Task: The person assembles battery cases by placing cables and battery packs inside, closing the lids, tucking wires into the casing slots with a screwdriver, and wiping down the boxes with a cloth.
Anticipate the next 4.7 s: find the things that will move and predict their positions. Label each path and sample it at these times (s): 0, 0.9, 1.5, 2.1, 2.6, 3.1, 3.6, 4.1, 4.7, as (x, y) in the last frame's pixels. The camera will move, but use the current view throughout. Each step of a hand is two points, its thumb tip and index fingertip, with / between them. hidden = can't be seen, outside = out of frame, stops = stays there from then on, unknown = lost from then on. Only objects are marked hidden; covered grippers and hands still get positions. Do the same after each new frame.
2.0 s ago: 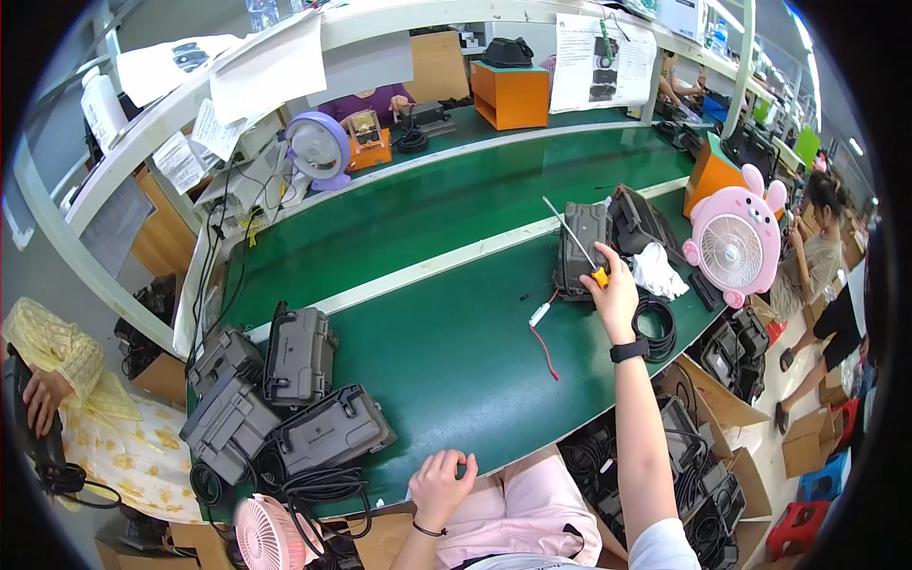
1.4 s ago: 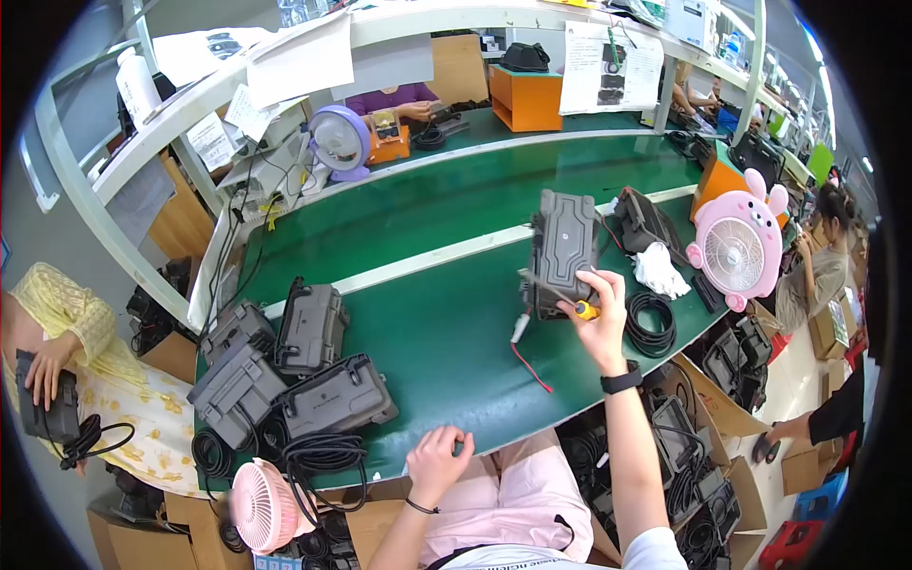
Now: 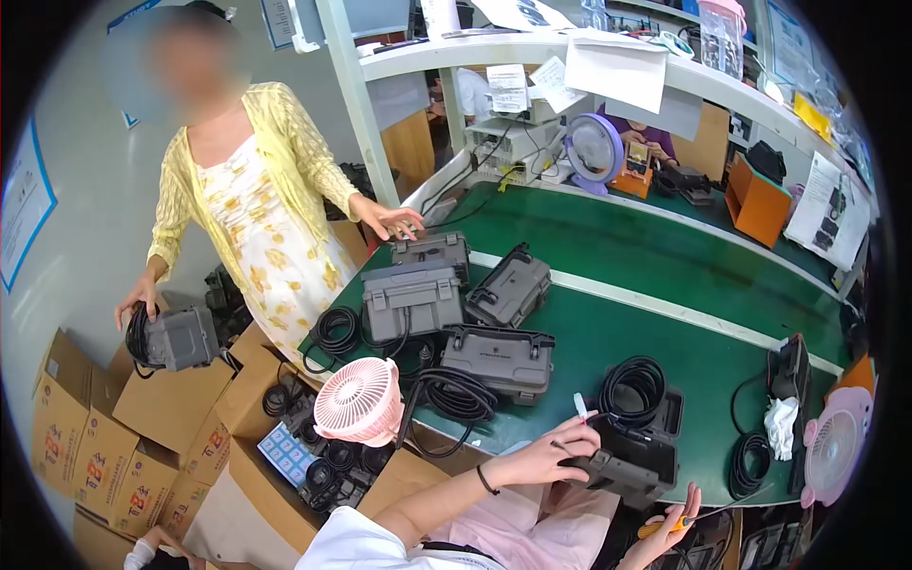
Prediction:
yellow-handled screwdriver: (693, 519) (684, 498) (687, 507) (684, 503) (679, 511) (673, 517) (711, 494) (741, 455) (722, 452)
grey battery case: (634, 449) (656, 445) (652, 450) (638, 451) (635, 455) (637, 458) (642, 477) (645, 456) (642, 442)
coiled black cable: (633, 390) (632, 444) (599, 341) (611, 353) stops
left hand: (582, 479)/(590, 458) (643, 444)/(662, 404) (595, 416)/(620, 376) (583, 489)/(574, 482) (590, 480)/(615, 475) (582, 503)/(611, 470) (563, 496)/(593, 478) (580, 494)/(606, 454) (584, 475)/(591, 444)
right hand: (675, 505)/(689, 491) (647, 504)/(672, 479) (650, 509)/(673, 487) (642, 510)/(664, 486) (635, 514)/(662, 489) (630, 517)/(655, 498) (710, 480)/(718, 464) (710, 450)/(717, 433) (683, 454)/(700, 431)

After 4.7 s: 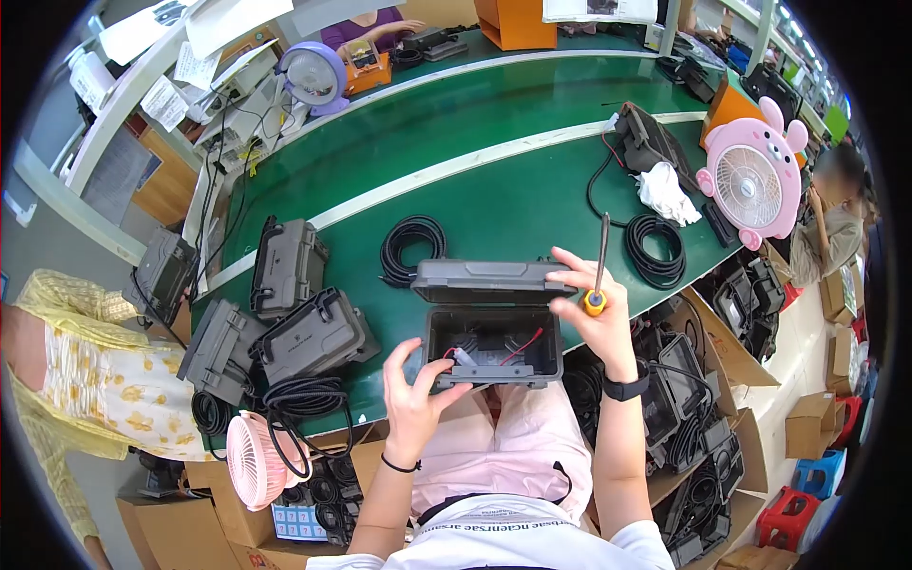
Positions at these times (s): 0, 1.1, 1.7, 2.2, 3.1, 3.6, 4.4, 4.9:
yellow-handled screwdriver: (598, 278) (589, 349) (570, 354) (579, 356) (567, 335) (539, 266) (557, 305) (506, 331)
grey battery case: (493, 325) (487, 326) (486, 327) (488, 332) (481, 329) (475, 310) (470, 329) (463, 321)
left hand: (467, 387)/(443, 360) (450, 377)/(430, 377) (456, 385)/(428, 374) (456, 392)/(439, 384) (459, 389)/(439, 367) (454, 369)/(434, 332) (449, 390)/(426, 357) (448, 373)/(414, 328)
right hand: (551, 307)/(550, 274) (555, 357)/(548, 340) (546, 357)/(540, 344) (541, 360)/(540, 351) (534, 347)/(531, 337) (522, 290)/(521, 281) (526, 321)/(523, 302) (511, 311)/(512, 288)

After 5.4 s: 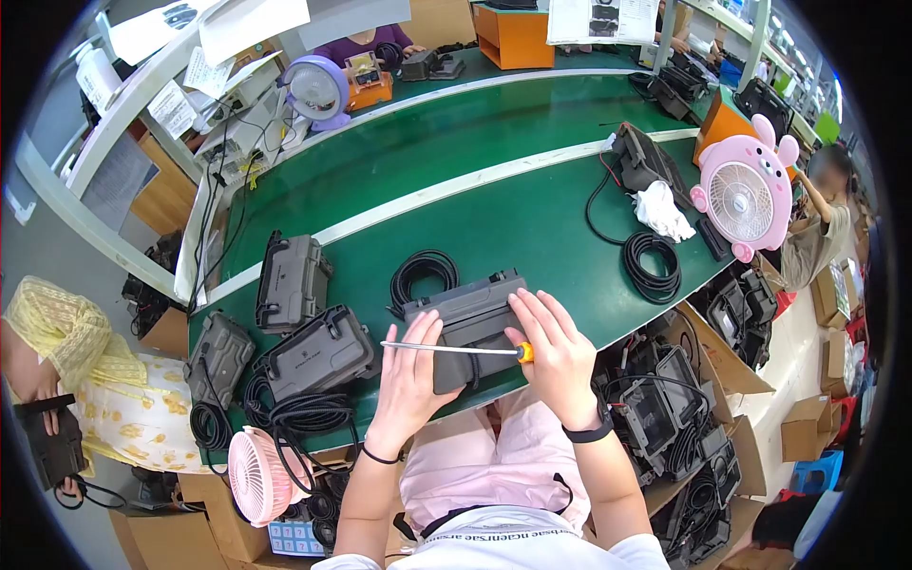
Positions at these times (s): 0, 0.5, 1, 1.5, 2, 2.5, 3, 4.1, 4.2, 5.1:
yellow-handled screwdriver: (482, 351) (480, 361) (487, 364) (578, 374) (518, 393) (517, 392) (508, 399) (491, 407) (489, 405) (602, 359)
grey battery case: (467, 333) (469, 329) (470, 334) (485, 325) (480, 325) (480, 324) (479, 325) (476, 324) (475, 323) (481, 303)
left hand: (457, 383)/(438, 321) (462, 381)/(451, 341) (459, 384)/(451, 346) (493, 331)/(496, 290) (459, 351)/(428, 305) (457, 362)/(417, 316) (455, 361)/(418, 315) (457, 363)/(420, 323) (455, 362)/(417, 321) (477, 342)/(409, 300)
right hand: (514, 331)/(516, 296) (512, 348)/(516, 305) (511, 354)/(517, 313) (552, 379)/(556, 366) (541, 441)/(539, 408) (536, 434)/(532, 408) (523, 447)/(517, 413) (497, 450)/(504, 417) (500, 454)/(496, 420) (584, 394)/(602, 363)

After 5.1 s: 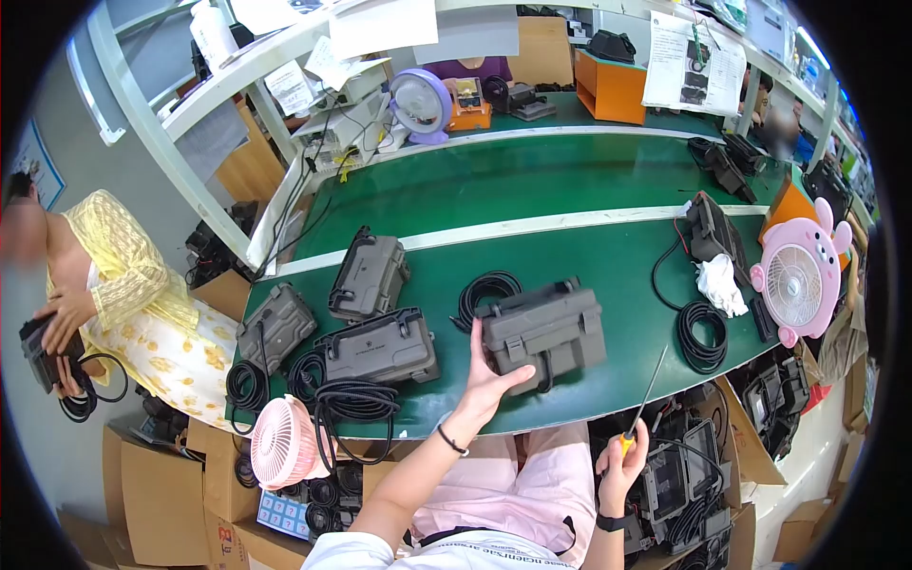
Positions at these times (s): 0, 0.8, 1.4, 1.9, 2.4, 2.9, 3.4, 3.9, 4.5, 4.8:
yellow-handled screwdriver: (638, 413) (658, 387) (648, 253) (564, 369) (698, 314) (654, 340) (672, 303) (648, 341) stops
grey battery case: (543, 336) (469, 254) (473, 261) stops
grey battery case: (712, 231) (712, 231) (712, 231) (644, 271) (573, 295) (566, 309) (553, 370) (559, 390) (548, 395) (547, 393)
coiled black cable: (489, 301) (425, 267) stops
coiled black cable: (701, 336) (701, 336) (701, 336) (645, 355) (627, 377) (628, 379) (628, 350) stops
white cloth: (720, 285) (720, 285) (720, 285) (720, 285) (723, 316) (729, 299) stops
left hand: (533, 371)/(478, 319) (493, 290)/(426, 275) (530, 413)/(530, 388) (517, 401)/(511, 372) (531, 353)/(542, 323) (555, 352)/(560, 336) (532, 434)/(544, 416) (530, 451)/(544, 435) (466, 462)/(466, 432) (471, 448)/(488, 427)
right hand: (614, 442)/(637, 417) (637, 407)/(644, 399) (644, 283)/(655, 271) (572, 397)/(575, 380) (690, 345)/(698, 338) (626, 364)/(631, 363) (648, 319)/(650, 320) (617, 369)/(629, 366) (607, 368)/(625, 367) (607, 366)/(624, 367)

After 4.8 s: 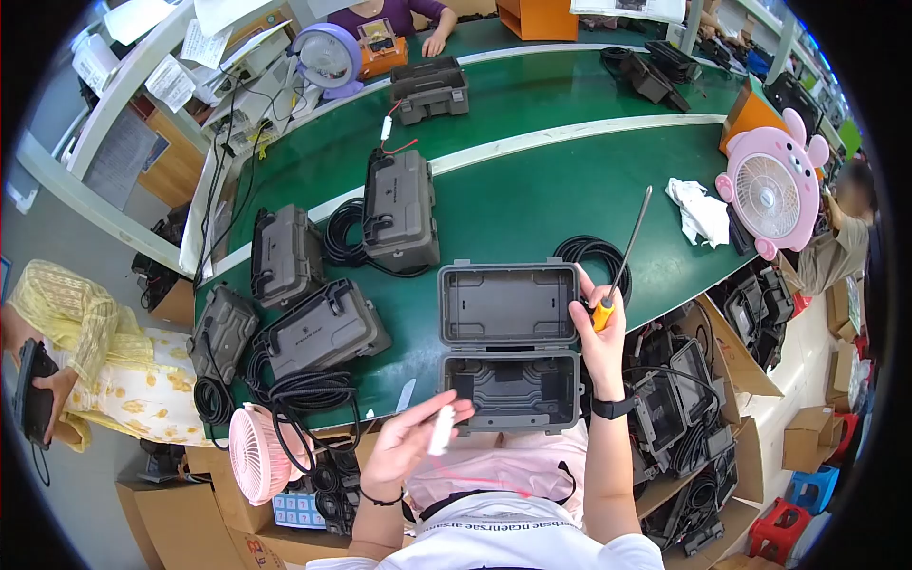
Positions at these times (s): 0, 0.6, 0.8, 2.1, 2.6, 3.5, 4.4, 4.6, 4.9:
yellow-handled screwdriver: (618, 276) (617, 284) (628, 294) (592, 349) (586, 316) (514, 335) (514, 318) (576, 274) (695, 225)
grey battery case: (509, 346) (509, 348) (509, 351) (479, 342) (486, 347) (484, 346) (487, 326) (493, 323) (488, 315)
left hand: (435, 426)/(450, 397) (500, 448)/(501, 401) (472, 435)/(486, 408) (459, 406)/(420, 342) (468, 402)/(432, 356) (469, 399)/(434, 363) (469, 371)/(436, 332) (474, 370)/(437, 333) (481, 365)/(436, 332)
right hand: (572, 305)/(593, 304) (570, 305)/(591, 306) (573, 308)/(597, 310) (541, 367)/(557, 361) (552, 345)/(558, 330) (534, 356)/(538, 326) (527, 338)/(532, 296) (573, 308)/(579, 284) (689, 245)/(698, 231)

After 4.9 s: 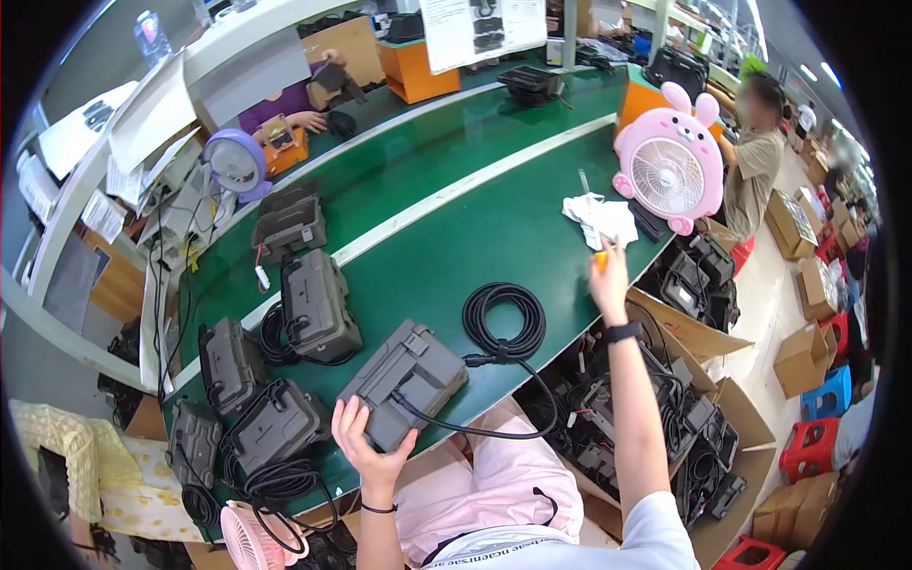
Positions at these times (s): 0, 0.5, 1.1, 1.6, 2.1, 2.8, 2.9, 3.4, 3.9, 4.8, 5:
yellow-handled screwdriver: (596, 235) (549, 232) (390, 371) (440, 334) (403, 358) (422, 301) (436, 290) (407, 344) (398, 340) (384, 368) (375, 360)
grey battery case: (403, 385) (400, 382) (390, 383) (393, 379) (391, 374) (390, 370) (390, 370) (391, 368) stops
white cloth: (600, 221) (534, 284) (495, 336) (497, 337) (490, 337) (497, 332) (496, 330) (487, 336) (492, 335) stops
right hand: (595, 256)/(601, 239) (536, 267)/(536, 260) (437, 375)/(422, 364) (453, 364)/(452, 360) (437, 376)/(435, 362) (430, 322)/(439, 320) (426, 328)/(442, 328) (420, 355)/(440, 354) (416, 366)/(430, 357) (433, 378)/(435, 371) (427, 370)/(425, 366)

